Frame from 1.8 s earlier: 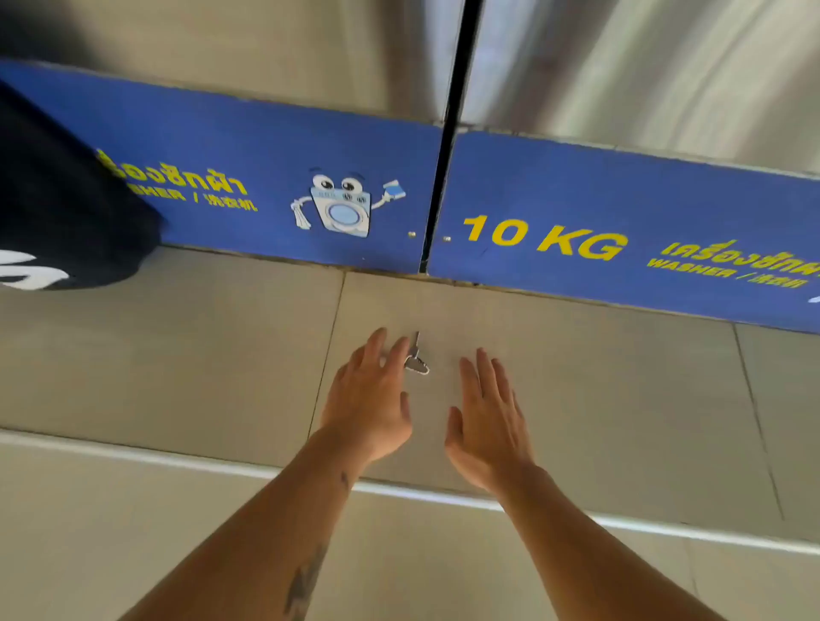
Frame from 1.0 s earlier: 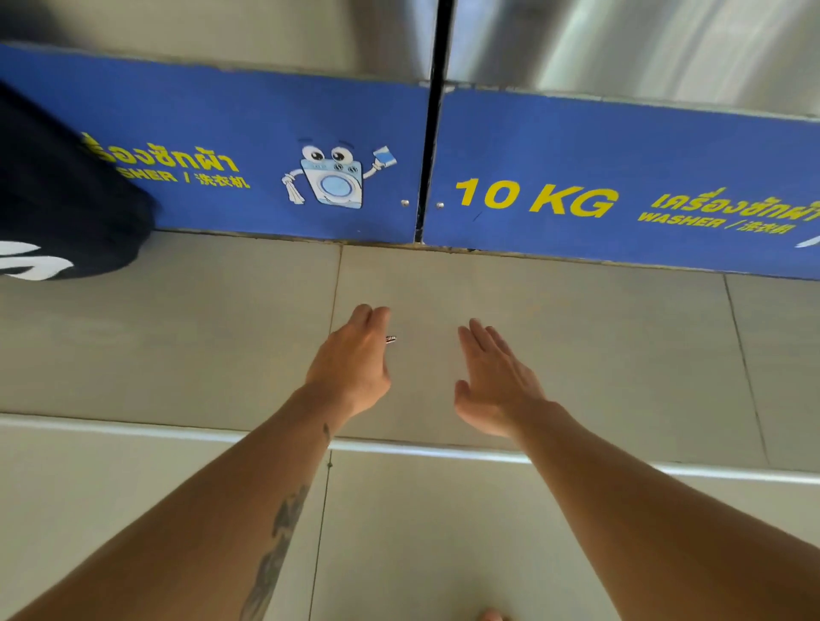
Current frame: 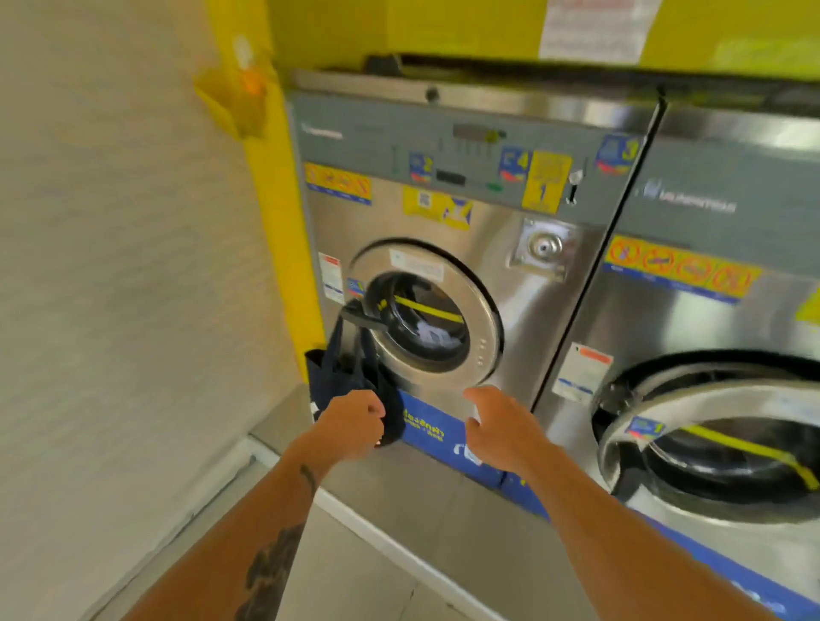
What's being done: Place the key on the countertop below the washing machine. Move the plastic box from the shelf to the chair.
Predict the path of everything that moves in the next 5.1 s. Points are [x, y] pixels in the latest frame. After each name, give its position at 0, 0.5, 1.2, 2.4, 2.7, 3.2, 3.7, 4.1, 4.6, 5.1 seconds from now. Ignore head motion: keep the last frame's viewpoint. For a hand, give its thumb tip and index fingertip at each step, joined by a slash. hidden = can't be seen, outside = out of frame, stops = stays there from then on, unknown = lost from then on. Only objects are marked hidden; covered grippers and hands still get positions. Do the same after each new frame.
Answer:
left hand: [369, 415]/[381, 415] outside unknown
right hand: [472, 420]/[469, 399] [220, 540]/[201, 476] unknown

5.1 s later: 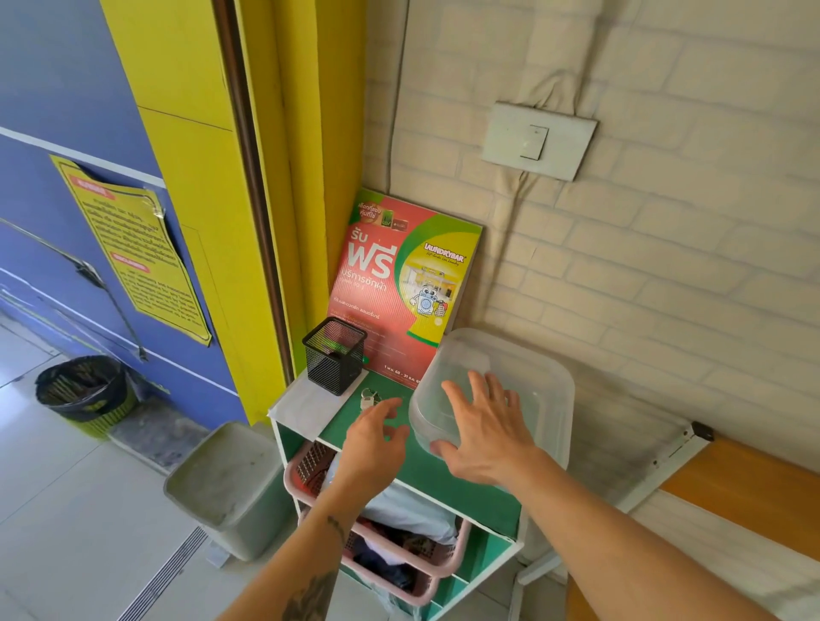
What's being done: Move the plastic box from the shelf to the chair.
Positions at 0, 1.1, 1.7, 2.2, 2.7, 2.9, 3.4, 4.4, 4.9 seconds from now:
clear plastic box lid: [493, 397] [495, 386] [498, 392] [498, 398] [519, 397] [571, 417] [763, 600] outside outside
left hand: [403, 425]/[401, 399] [411, 429]/[420, 402] [428, 366]/[432, 352] [475, 377]/[456, 344] [491, 390]/[474, 360] [537, 409]/[518, 370] [745, 614]/[704, 542] outside outside/[650, 614]
right hand: [433, 443]/[448, 381] [435, 402]/[456, 374] [480, 400]/[491, 366] [537, 408]/[572, 386] [562, 412]/[600, 378] [615, 443]/[658, 402] outside outside outside

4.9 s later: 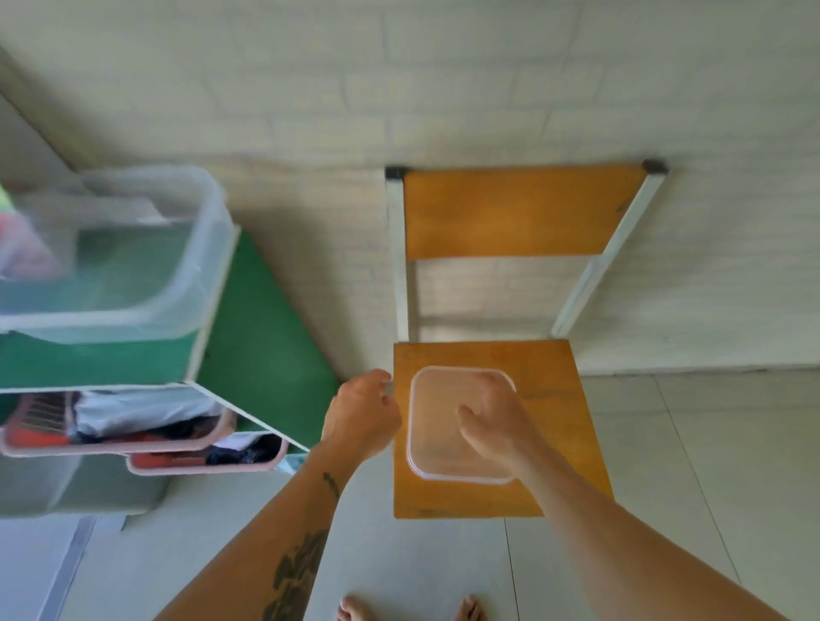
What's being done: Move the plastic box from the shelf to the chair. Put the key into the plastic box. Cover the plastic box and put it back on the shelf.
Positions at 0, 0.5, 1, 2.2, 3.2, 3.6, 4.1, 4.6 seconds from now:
silver key on a ring: outside outside outside outside [149, 289] [147, 280] stops
left hand: [381, 397]/[391, 376] [165, 332]/[198, 296] outside outside [109, 269]/[140, 248] [25, 240]/[63, 220] [191, 284]/[224, 263] [400, 445]/[411, 412]
right hand: [461, 407]/[467, 373] [300, 316]/[311, 260] [77, 304]/[107, 243] [78, 322]/[113, 331] [88, 318]/[117, 326] [68, 318]/[97, 295] [307, 327]/[313, 290] [481, 426]/[486, 394]

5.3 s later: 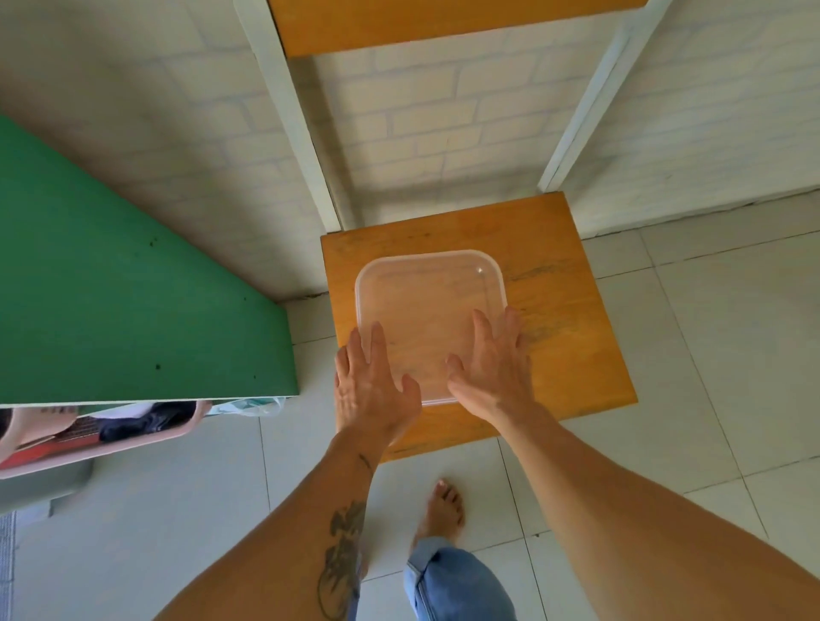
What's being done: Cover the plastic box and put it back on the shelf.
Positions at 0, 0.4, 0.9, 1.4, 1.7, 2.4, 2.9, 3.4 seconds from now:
clear plastic box lid: [430, 327] [411, 308] outside hidden hidden hidden outside outside
left hand: [405, 375]/[374, 325] [357, 341]/[329, 286] unknown
right hand: [449, 355]/[478, 313] [443, 338]/[472, 290] outside unknown

